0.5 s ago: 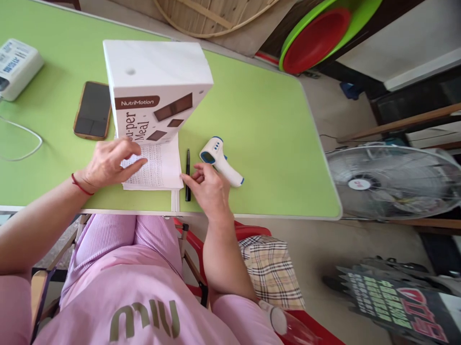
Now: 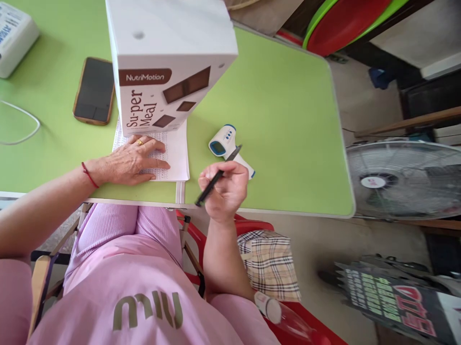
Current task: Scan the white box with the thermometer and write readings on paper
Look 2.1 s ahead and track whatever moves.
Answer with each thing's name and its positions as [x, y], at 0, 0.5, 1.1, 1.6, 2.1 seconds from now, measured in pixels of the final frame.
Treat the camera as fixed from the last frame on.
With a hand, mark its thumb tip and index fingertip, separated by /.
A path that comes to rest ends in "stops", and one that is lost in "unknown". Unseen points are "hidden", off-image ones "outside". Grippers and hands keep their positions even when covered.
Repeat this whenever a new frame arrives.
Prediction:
black pen: [218, 176] [213, 191] [204, 195] stops
right hand: [205, 180]/[212, 165] [176, 183]/[177, 182] [172, 183]/[172, 186] stops

